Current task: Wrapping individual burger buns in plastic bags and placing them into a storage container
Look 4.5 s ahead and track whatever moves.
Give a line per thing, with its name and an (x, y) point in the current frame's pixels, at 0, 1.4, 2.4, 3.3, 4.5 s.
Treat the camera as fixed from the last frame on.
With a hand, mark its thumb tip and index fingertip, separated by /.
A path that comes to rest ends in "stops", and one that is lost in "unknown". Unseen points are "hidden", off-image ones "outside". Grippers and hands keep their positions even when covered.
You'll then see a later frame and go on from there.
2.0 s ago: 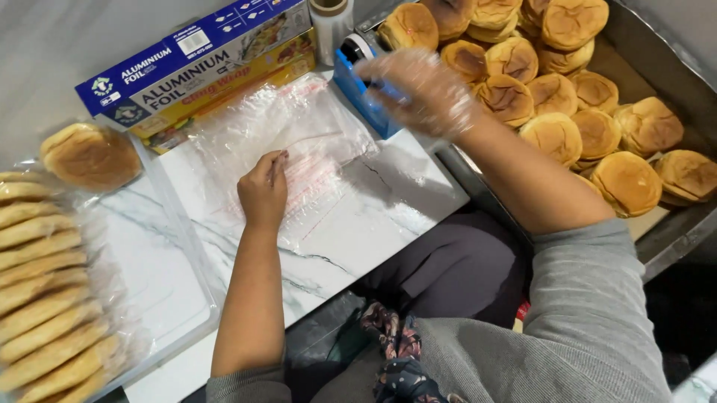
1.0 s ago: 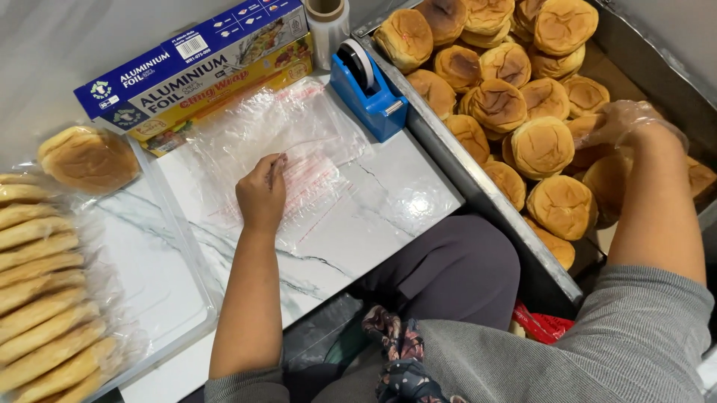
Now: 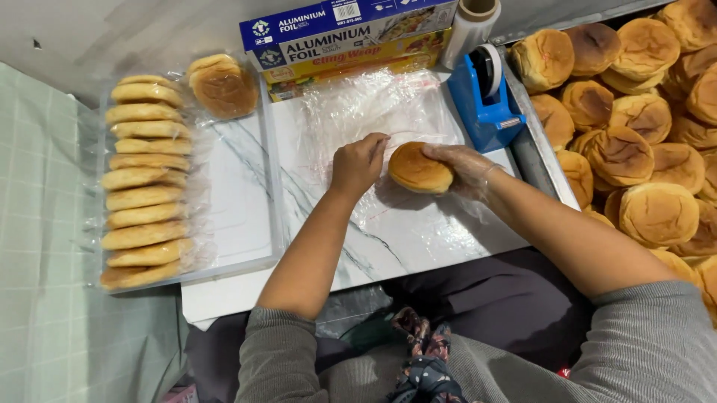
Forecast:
golden-brown burger bun: (421, 167) (415, 114) (414, 147) (401, 146) (393, 141)
clear plastic bag: (381, 125) (410, 111) (409, 150) (407, 149) (420, 122)
left hand: (383, 144)/(385, 140) (438, 200)/(443, 146) (397, 158)/(392, 132) (404, 171)/(395, 139) (408, 157)/(392, 135)
right hand: (426, 146)/(423, 152) (429, 131)/(437, 114) (429, 146)/(431, 132) (425, 156)/(430, 133) (422, 147)/(424, 127)

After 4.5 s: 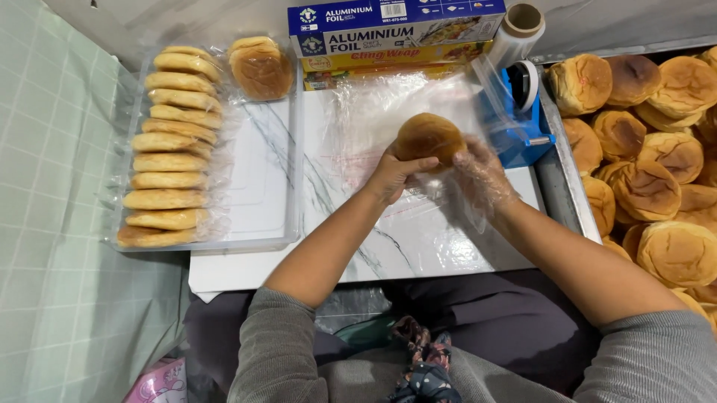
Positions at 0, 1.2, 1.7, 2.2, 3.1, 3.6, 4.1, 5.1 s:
golden-brown burger bun: (429, 141) (431, 148) (425, 139) (429, 143) (459, 129) (427, 160) (415, 171) (261, 85)
clear plastic bag: (454, 129) (437, 138) (429, 139) (430, 144) (457, 131) (428, 163) (414, 173) (262, 89)
left hand: (436, 162)/(423, 139) (407, 122)/(410, 122) (401, 130)/(403, 141) (395, 141)/(392, 153) (434, 144)/(404, 103) (430, 161)/(428, 144) (414, 185)/(419, 157) (257, 97)/(257, 88)
right hand: (452, 153)/(457, 135) (484, 129)/(481, 132) (470, 136)/(471, 146) (468, 157)/(478, 164) (447, 152)/(453, 129) (437, 173)/(441, 156) (495, 129)/(501, 140) (421, 191)/(420, 177)

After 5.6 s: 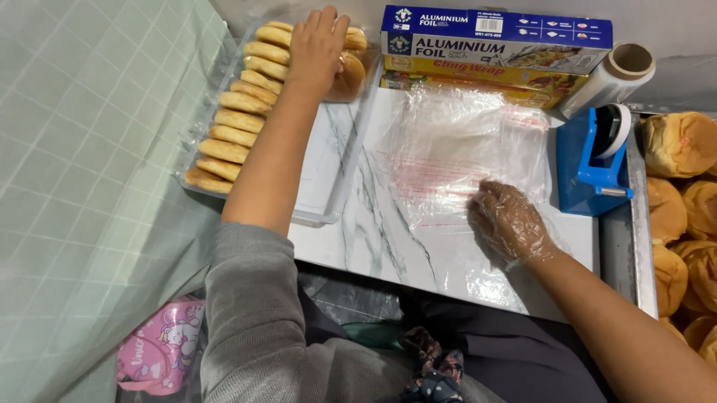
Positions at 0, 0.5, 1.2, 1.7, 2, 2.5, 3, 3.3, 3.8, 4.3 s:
left hand: (330, 58)/(342, 20) (414, 227)/(420, 222) (415, 246)/(420, 227) (424, 240)/(421, 236) (425, 238)/(421, 236) (425, 236)/(422, 236) (430, 244)/(435, 227) (437, 251)/(444, 219) (438, 251)/(451, 210) (459, 221)/(458, 192)
right hand: (474, 212)/(476, 195) (471, 198)/(471, 191) (471, 224)/(477, 212) (462, 220)/(465, 198) (461, 221)/(465, 196) (460, 215)/(465, 197) (459, 210)/(470, 202) (460, 208)/(470, 194) (471, 208)/(469, 189) (480, 193)/(493, 163)

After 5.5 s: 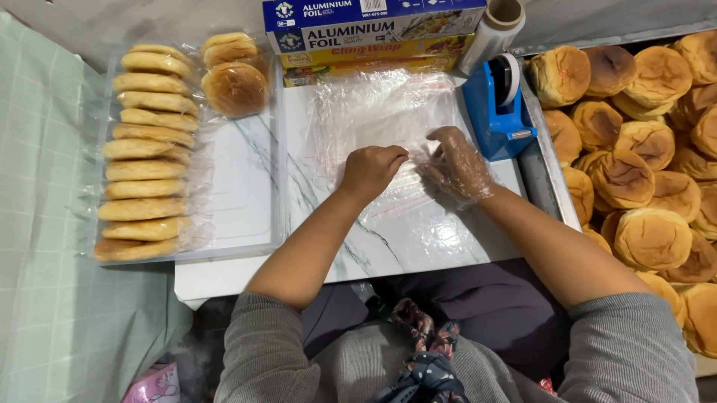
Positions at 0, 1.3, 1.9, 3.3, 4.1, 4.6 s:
pale golden burger bun: (653, 238) (653, 238) (653, 238) (634, 160) (422, 156) (427, 146)
clear plastic bag: (370, 129) (367, 128) (374, 125) (369, 130) (374, 120) (395, 110)
left hand: (401, 158)/(402, 156) (396, 158)/(398, 145) (396, 149)/(401, 149) (392, 151)/(397, 154) (392, 141)/(398, 133) (423, 161)/(433, 145)
right hand: (422, 167)/(427, 139) (411, 174)/(402, 161) (452, 148)/(452, 137) (616, 151)/(635, 108) (425, 153)/(428, 136) (425, 151)/(437, 135)

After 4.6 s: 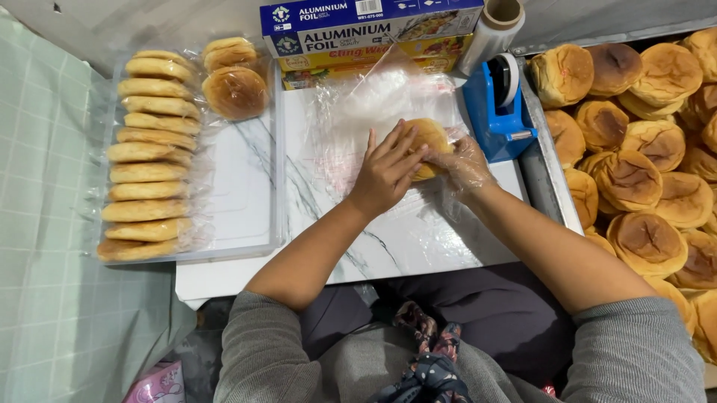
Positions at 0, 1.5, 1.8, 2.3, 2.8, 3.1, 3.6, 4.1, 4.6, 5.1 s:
pale golden burger bun: (423, 148) (439, 131) (437, 138) (421, 145) (416, 141) (417, 144) (422, 133) (416, 136) (407, 146) (398, 154)
clear plastic bag: (392, 112) (421, 136) (416, 141) (415, 146) (415, 145) (416, 147) (424, 139) (422, 139) (417, 149) (413, 156)
left hand: (419, 162)/(428, 146) (388, 145)/(372, 118) (380, 134)/(380, 116) (403, 160)/(391, 131) (397, 152)/(387, 127) (397, 154)/(388, 128) (412, 172)/(394, 131) (397, 153)/(373, 112) (405, 170)/(393, 133) (408, 178)/(398, 144)
right hand: (422, 152)/(434, 136) (444, 129)/(463, 106) (440, 130)/(459, 108) (443, 131)/(450, 119) (457, 131)/(438, 106) (447, 132)/(435, 122) (424, 148)/(434, 125) (429, 152)/(436, 126) (417, 165)/(424, 144) (422, 164)/(428, 148)

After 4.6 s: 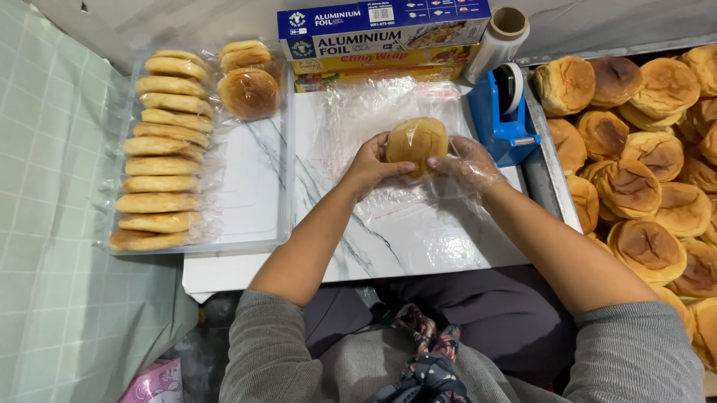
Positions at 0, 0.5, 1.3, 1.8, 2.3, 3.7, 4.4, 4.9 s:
pale golden burger bun: (417, 147) (408, 154) (384, 125) (415, 142) (417, 167) (407, 132) (410, 141) (408, 139)
clear plastic bag: (426, 151) (422, 157) (405, 110) (438, 126) (425, 147) (413, 132) (412, 144) (407, 141)
left hand: (414, 170)/(403, 135) (416, 178)/(407, 145) (394, 135)/(380, 124) (405, 154)/(403, 126) (394, 132)/(403, 132) (390, 134)/(389, 137) (383, 150)/(382, 159) (382, 148)/(383, 156)
right hand: (426, 166)/(433, 146) (431, 165)/(437, 151) (462, 131)/(466, 117) (444, 143)/(451, 131) (433, 153)/(435, 138) (455, 130)/(452, 138) (452, 154)/(460, 162) (418, 170)/(414, 151)

